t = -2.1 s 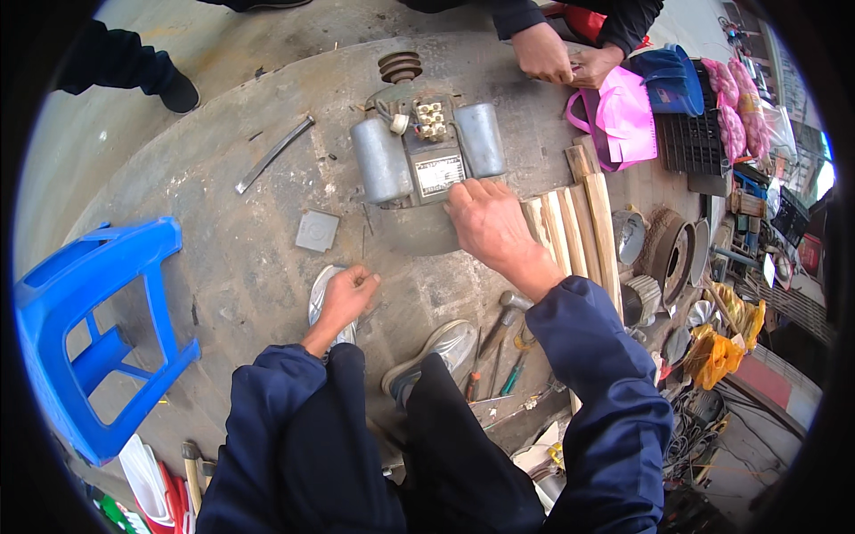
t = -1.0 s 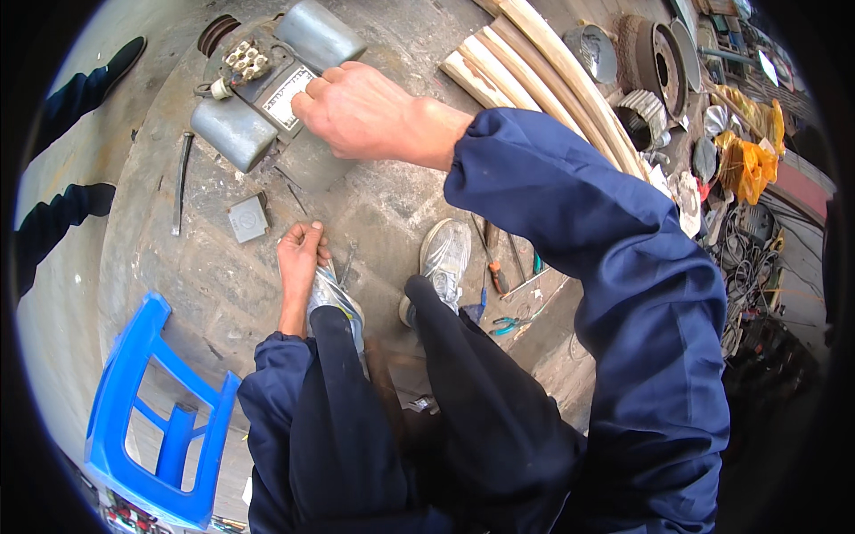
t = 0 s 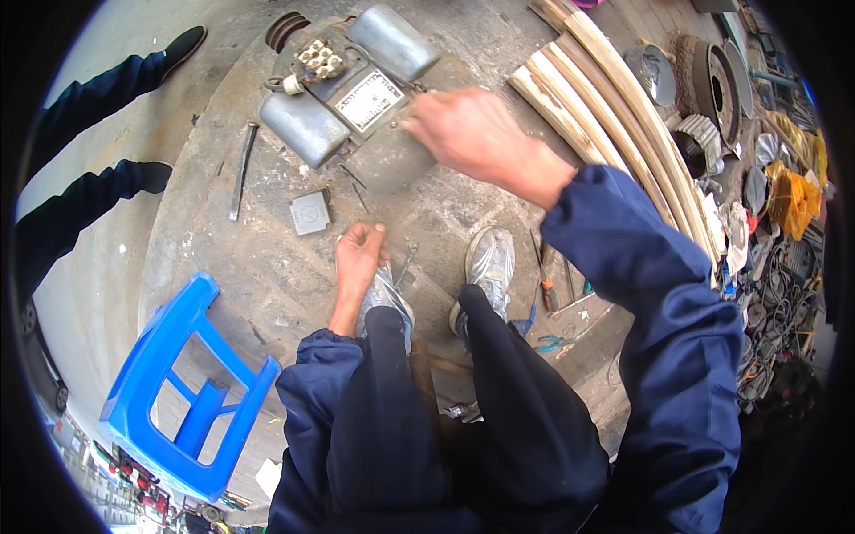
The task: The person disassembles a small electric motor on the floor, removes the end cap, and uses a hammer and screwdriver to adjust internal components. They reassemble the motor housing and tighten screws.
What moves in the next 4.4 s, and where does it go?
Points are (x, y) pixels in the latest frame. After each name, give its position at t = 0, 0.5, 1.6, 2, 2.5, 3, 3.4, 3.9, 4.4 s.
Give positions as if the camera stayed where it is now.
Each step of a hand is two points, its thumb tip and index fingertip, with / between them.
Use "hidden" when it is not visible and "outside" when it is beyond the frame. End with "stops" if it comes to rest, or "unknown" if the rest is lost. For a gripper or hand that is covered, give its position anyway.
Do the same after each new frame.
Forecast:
orange and black screwdriver: (546, 284) (544, 284) (619, 212) (471, 102) (376, 103) (352, 102) (362, 95) (317, 104) (339, 103)
left hand: (380, 224)/(380, 236) (417, 177)/(374, 132) (424, 173)/(382, 125) (428, 174)/(389, 123) stops
right hand: (420, 129)/(440, 126) (544, 308)/(557, 298) (629, 235)/(653, 201) (553, 137)/(561, 72) (499, 123)/(490, 58) (493, 122)/(469, 66) (455, 114)/(470, 55) (421, 115)/(449, 38) (462, 123)/(445, 51)

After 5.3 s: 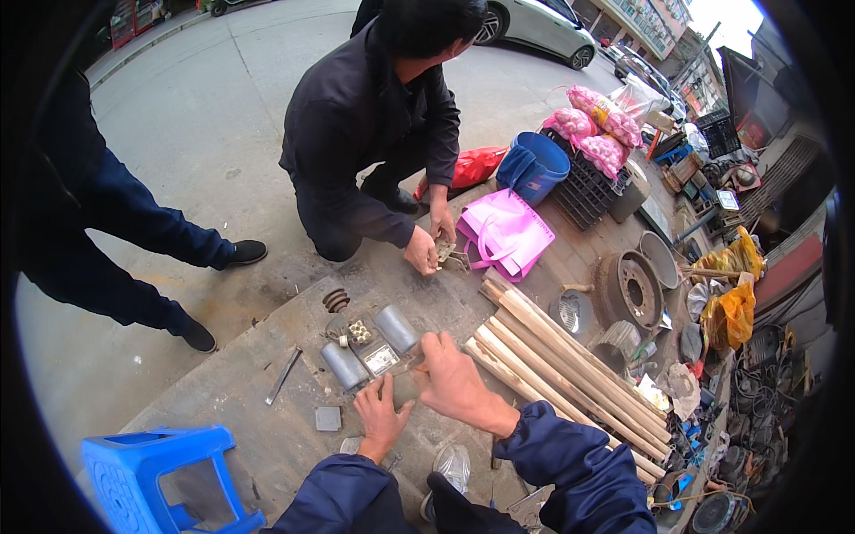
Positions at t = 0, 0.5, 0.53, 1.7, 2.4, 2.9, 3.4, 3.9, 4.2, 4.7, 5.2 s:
green electric motor with two silver capacitors: (374, 354) (374, 354) (374, 354) (374, 354) (374, 357) (387, 357) (379, 358) (390, 358) (384, 368) (388, 361) (387, 357)
orange and black screwdriver: (421, 368) (453, 364) (469, 368) hidden hidden hidden hidden (482, 480) stops
left hand: (409, 405)/(389, 375) (406, 402)/(387, 373) (405, 402)/(386, 373) (306, 395)/(309, 391) (315, 364)/(331, 357) (340, 376)/(356, 370) (320, 355)/(337, 350) (329, 370)/(348, 360) (317, 378)/(339, 377) (342, 369)/(335, 369) (344, 301)/(340, 306)
right hand: (421, 375)/(421, 355) (442, 362)/(455, 346) (454, 367)/(468, 353) (468, 447)/(469, 448) (397, 405)/(425, 379) (426, 389)/(441, 368) (429, 402)/(442, 389) (397, 338)/(416, 325) (395, 343)/(414, 345) (402, 322)/(415, 326) (408, 319)/(416, 324)

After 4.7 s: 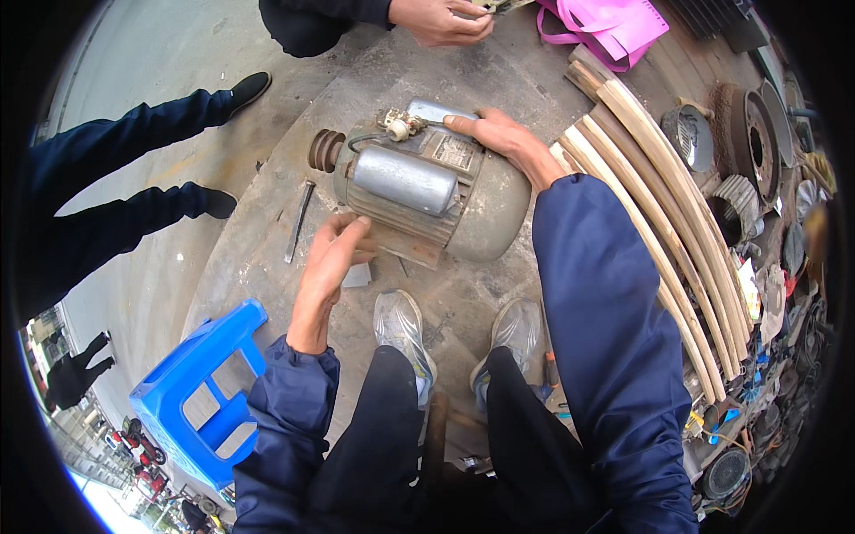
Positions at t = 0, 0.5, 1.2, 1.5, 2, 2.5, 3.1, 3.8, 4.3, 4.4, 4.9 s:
green electric motor with two silver capacitors: (425, 184) (426, 178) (431, 165) (431, 155) stops
left hand: (353, 210)/(352, 206) (355, 106)/(356, 114) (339, 118)/(345, 120) (338, 117)/(344, 117) (329, 155)/(316, 142) (418, 263)/(410, 251) (423, 258)/(414, 247) (420, 247)/(414, 243) (446, 283)/(444, 284) (448, 286)/(446, 286) (443, 293)/(442, 294)
right hand: (446, 122)/(472, 126) (455, 117)/(473, 122) (453, 108)/(464, 114) (463, 108)/(467, 109) (477, 135)/(514, 113) (461, 160)/(511, 107) (459, 160)/(513, 108) (521, 298)/(532, 280) (457, 289)/(456, 281) (458, 292)/(456, 284) (456, 301)/(454, 296)

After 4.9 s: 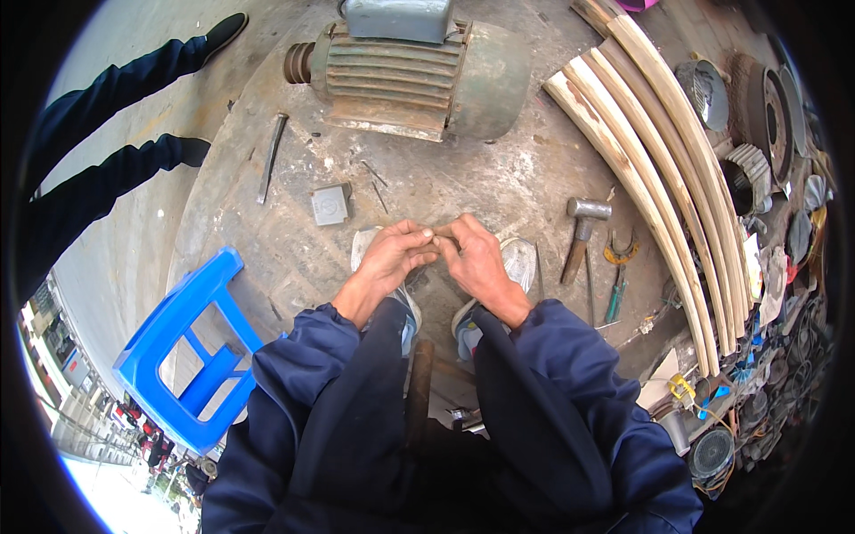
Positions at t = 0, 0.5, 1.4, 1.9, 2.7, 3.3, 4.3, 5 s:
small metal screw: (434, 238) (438, 231) (446, 223) (447, 223) (456, 220) (513, 135) hidden hidden
left hand: (427, 231)/(425, 232) (430, 225)/(433, 227) (440, 219)/(442, 212) (442, 221)/(445, 214) (453, 227)/(455, 205) (469, 150)/(435, 107) (464, 130)/(435, 104) (464, 130)/(435, 104)
right hand: (441, 239)/(439, 234) (444, 230)/(444, 225) (451, 224)/(449, 222) (451, 222)/(451, 220) (464, 209)/(467, 211) (525, 131)/(521, 133) (548, 88)/(544, 93) (558, 84)/(556, 90)

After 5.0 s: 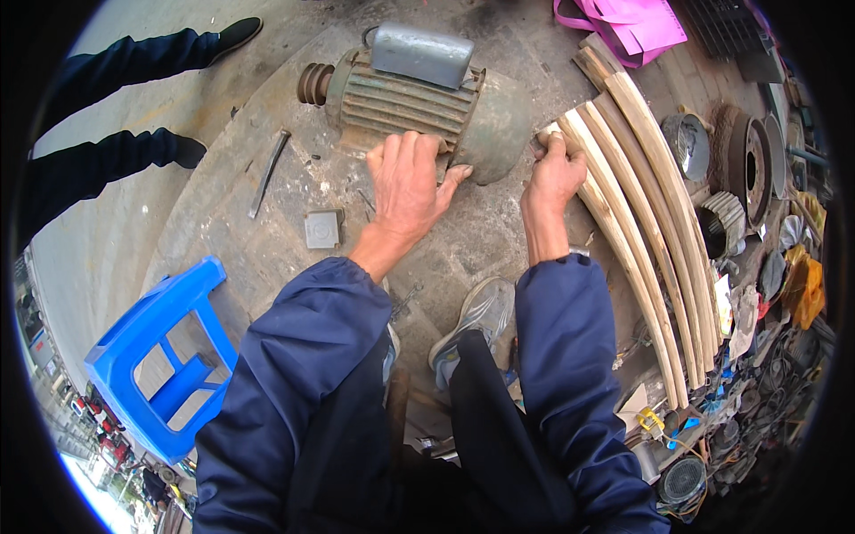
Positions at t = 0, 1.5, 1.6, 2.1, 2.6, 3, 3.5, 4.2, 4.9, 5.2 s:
right hand: (552, 134)/(549, 139) (474, 160)/(473, 156) (473, 163)/(474, 157) (475, 160)/(476, 157) (476, 158)/(477, 156) (476, 158)/(482, 157) (475, 155)/(485, 157) (477, 153)/(489, 162) stops

